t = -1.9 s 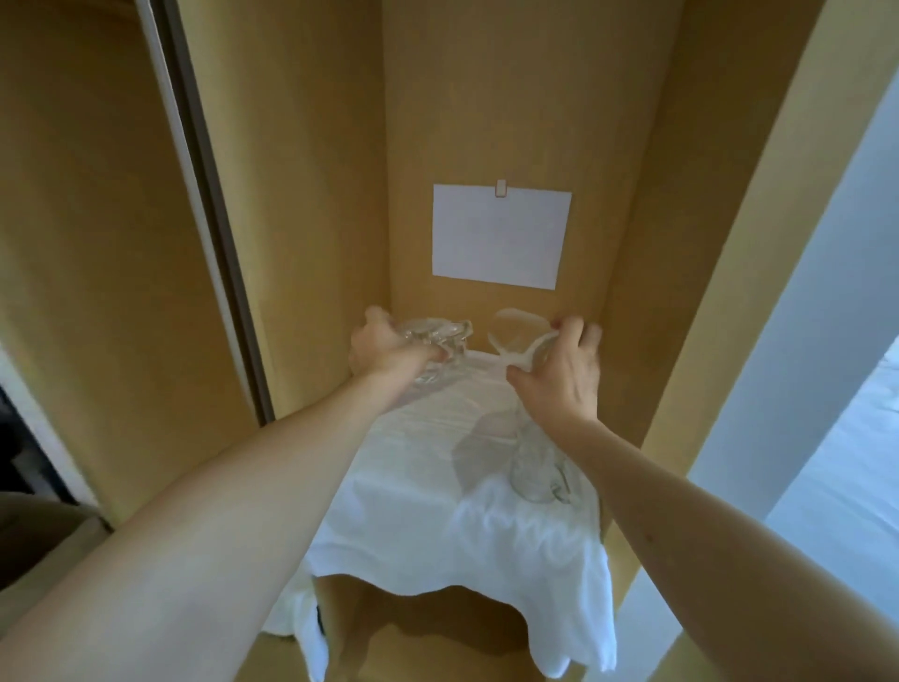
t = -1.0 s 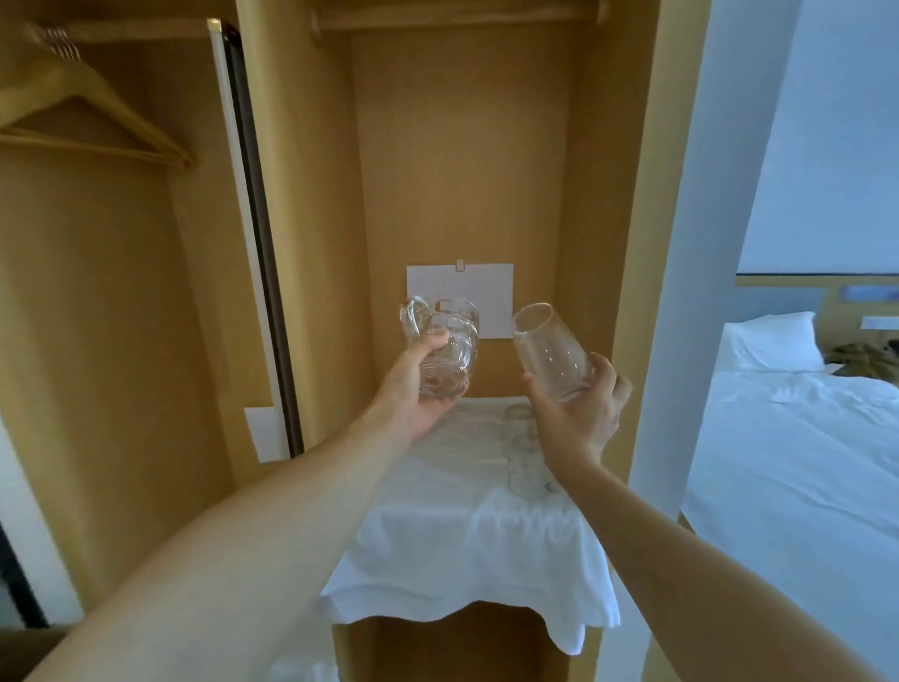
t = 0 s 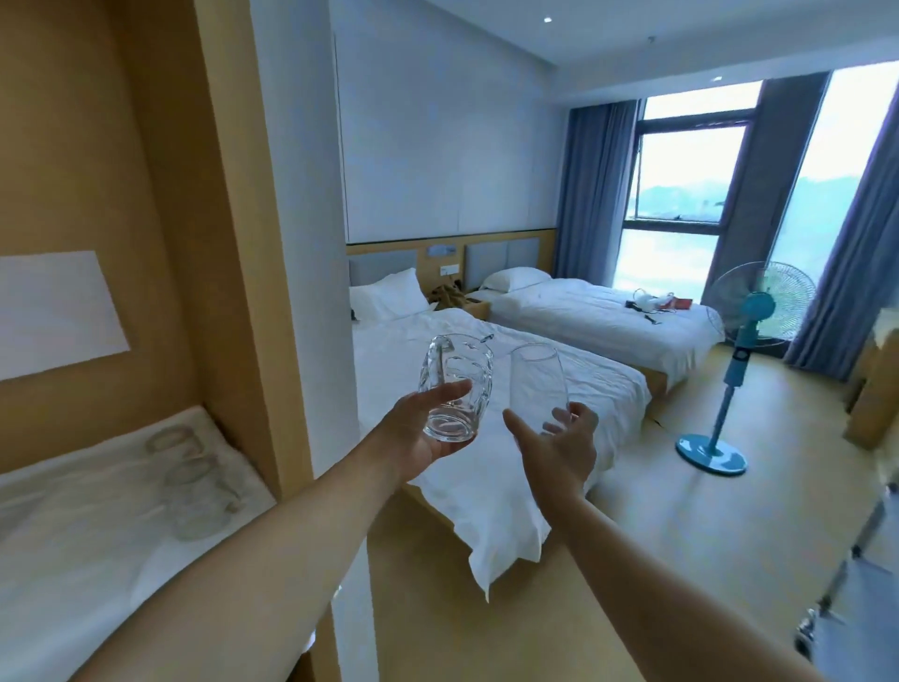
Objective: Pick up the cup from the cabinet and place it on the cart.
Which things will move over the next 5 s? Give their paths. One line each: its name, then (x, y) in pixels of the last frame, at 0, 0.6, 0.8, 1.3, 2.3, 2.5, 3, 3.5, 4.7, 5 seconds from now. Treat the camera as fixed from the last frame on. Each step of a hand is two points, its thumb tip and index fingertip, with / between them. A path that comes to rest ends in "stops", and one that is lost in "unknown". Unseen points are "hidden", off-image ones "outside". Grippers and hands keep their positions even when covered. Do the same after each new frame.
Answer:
dimpled glass mug with handle: (457, 387) (584, 360) (615, 358) (688, 352) (863, 409) (895, 421) outside outside outside outside
smooth clear glass tumbler: (539, 389) (651, 362) (681, 363) (757, 373) outside outside outside outside outside outside
left hand: (477, 394)/(464, 392) (587, 343)/(591, 357) (619, 337)/(631, 350) (696, 335)/(699, 349) (884, 396)/(872, 404) outside outside outside outside outside
right hand: (508, 407)/(567, 404) (621, 371)/(674, 370) (654, 371)/(704, 371) (720, 372)/(779, 377) (893, 439)/outside outside outside outside outside outside

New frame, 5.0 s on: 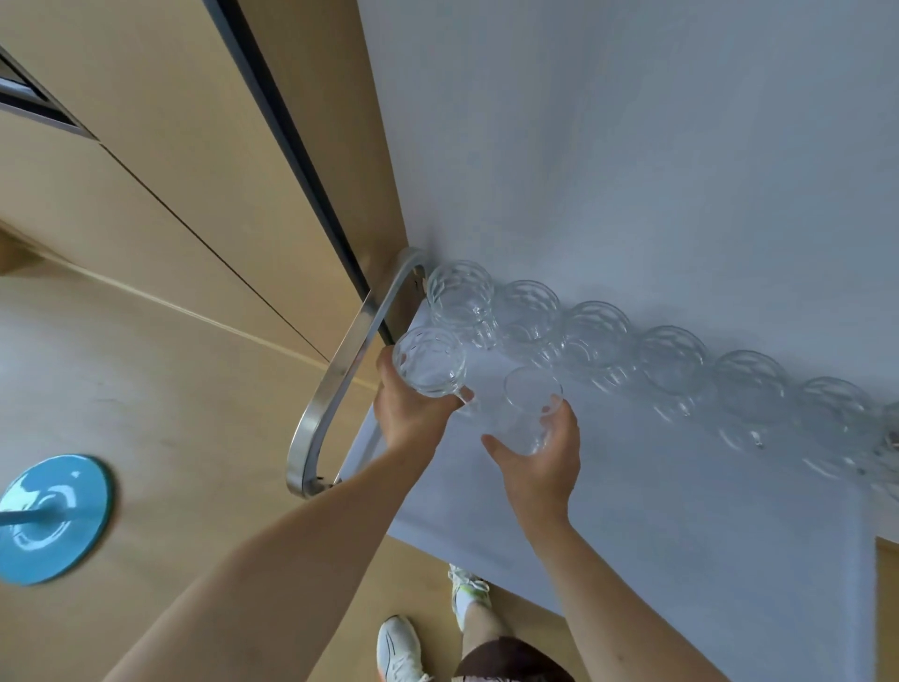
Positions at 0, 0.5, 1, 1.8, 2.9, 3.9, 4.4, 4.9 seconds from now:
smooth clear glass tumbler: (527, 408) (523, 410) (523, 406) (505, 472) outside outside (464, 597) (466, 547)
left hand: (478, 395)/(408, 344) (480, 382)/(415, 338) (480, 385)/(411, 338) (440, 443)/(395, 372) (380, 634)/(358, 535) (412, 633)/(399, 577) (430, 554)/(419, 513) (436, 514)/(426, 480)
right hand: (481, 439)/(541, 400) (478, 439)/(535, 403) (476, 435)/(536, 397) (452, 489)/(536, 448) outside outside (436, 587)/(486, 565) (440, 537)/(490, 516)

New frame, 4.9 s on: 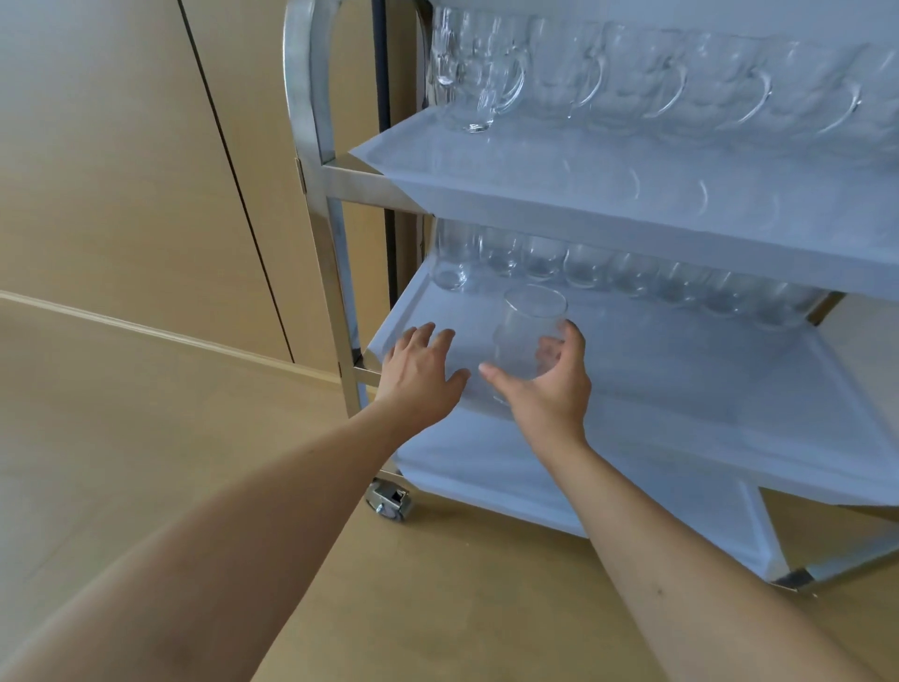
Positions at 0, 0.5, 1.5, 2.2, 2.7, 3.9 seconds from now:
smooth clear glass tumbler: (528, 343) (520, 316) (497, 251) (494, 248) (495, 252) hidden
left hand: (464, 366)/(445, 327) (455, 330)/(446, 305) (448, 328)/(439, 337) (449, 326)/(439, 335) (449, 328)/(440, 338) (447, 375)/(433, 339)
right hand: (480, 364)/(551, 320) (479, 338)/(540, 300) (472, 274)/(518, 259) (471, 270)/(517, 255) (473, 303)/(514, 285) (485, 376)/(524, 354)

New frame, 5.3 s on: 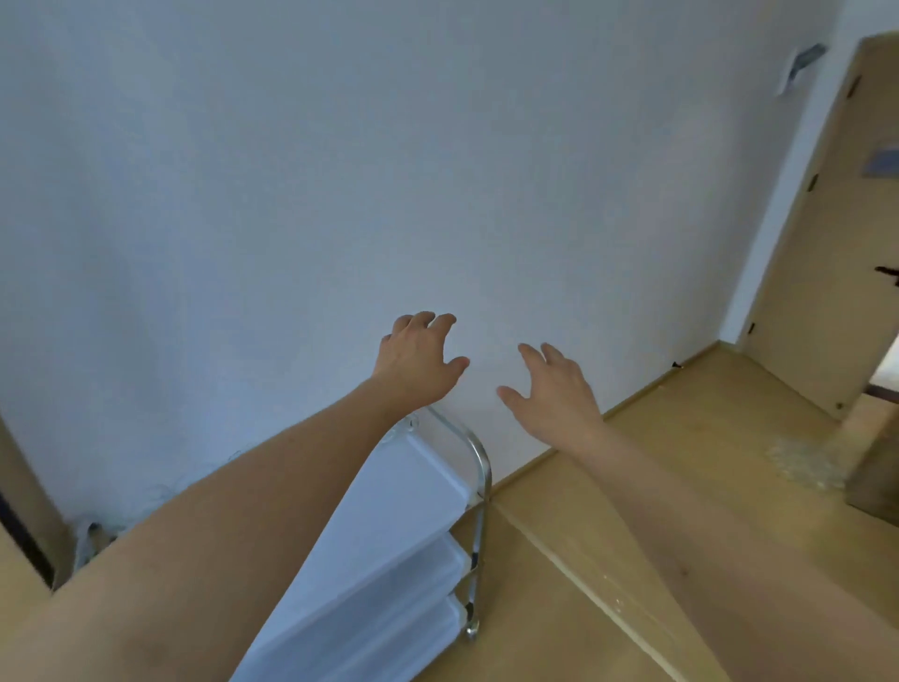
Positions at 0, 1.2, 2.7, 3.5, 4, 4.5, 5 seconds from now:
left hand: (463, 357)/(446, 315) outside/(878, 286) outside outside outside outside outside
right hand: (501, 383)/(526, 342) outside outside outside outside outside outside

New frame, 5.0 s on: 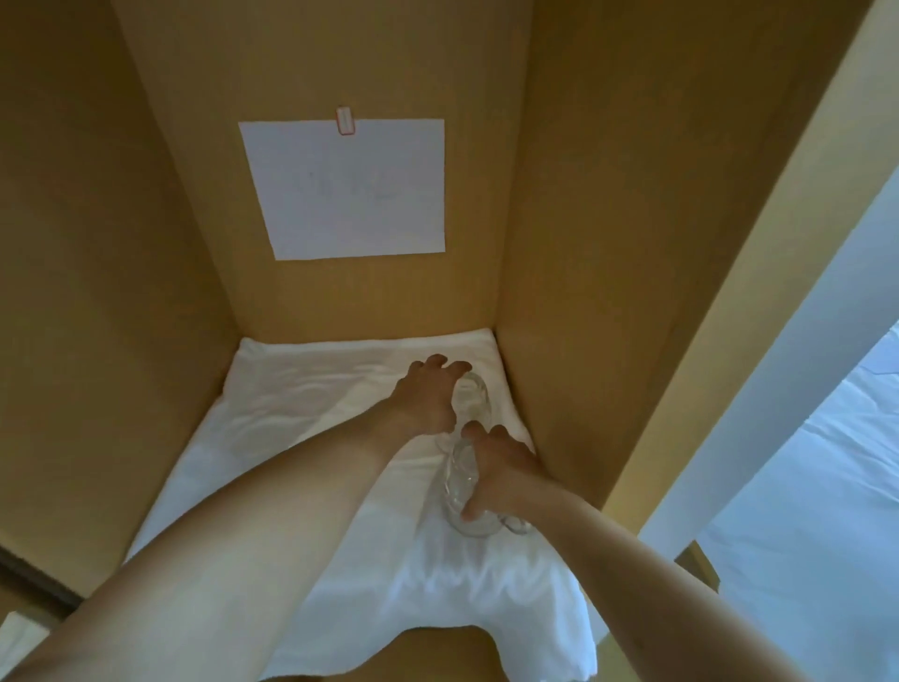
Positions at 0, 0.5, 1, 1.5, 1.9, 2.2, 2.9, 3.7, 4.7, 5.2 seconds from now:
dimpled glass mug with handle: (465, 405) (465, 414) (409, 386) (322, 426) (512, 608) outside hidden hidden hidden hidden
dimpled glass mug with handle: (478, 491) (479, 495) (479, 490) (462, 547) outside hidden hidden hidden hidden hidden
left hand: (448, 429)/(464, 364) (461, 425)/(487, 382) (424, 411)/(401, 357) (319, 425)/(315, 398) (516, 604)/(517, 538) unknown
right hand: (468, 518)/(464, 443) (467, 515)/(455, 425) (450, 523)/(467, 445) (394, 597)/(481, 524) outside unknown

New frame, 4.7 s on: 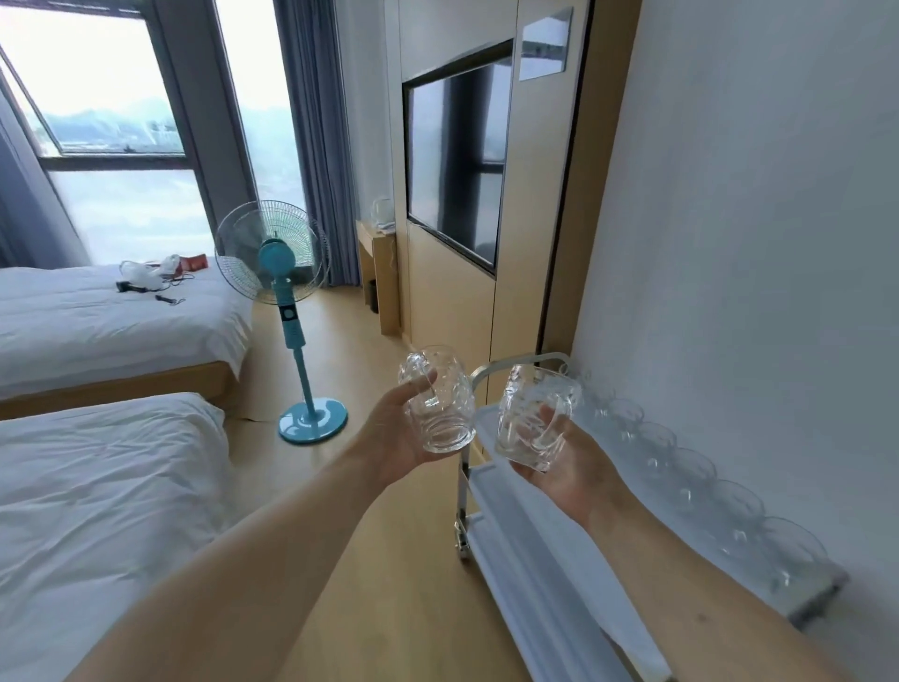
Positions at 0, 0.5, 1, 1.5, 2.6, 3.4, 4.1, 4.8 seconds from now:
dimpled glass mug with handle: (441, 401) (468, 382) (477, 374) (502, 390) (562, 413) (556, 420) (565, 415) (576, 406)
dimpled glass mug with handle: (535, 418) (538, 392) (535, 395) (547, 422) (591, 440) (587, 468) (588, 451) (603, 432)
left hand: (443, 382)/(450, 384) (486, 361)/(473, 373) (495, 365)/(474, 356) (507, 398)/(513, 363) (558, 433)/(564, 396) (546, 436)/(559, 402) (549, 423)/(586, 410) (563, 417)/(592, 399)
right hand: (536, 410)/(526, 408) (534, 379)/(519, 387) (533, 381)/(542, 384) (550, 416)/(563, 412) (563, 446)/(601, 439) (563, 477)/(608, 473) (565, 453)/(614, 446) (580, 437)/(622, 428)

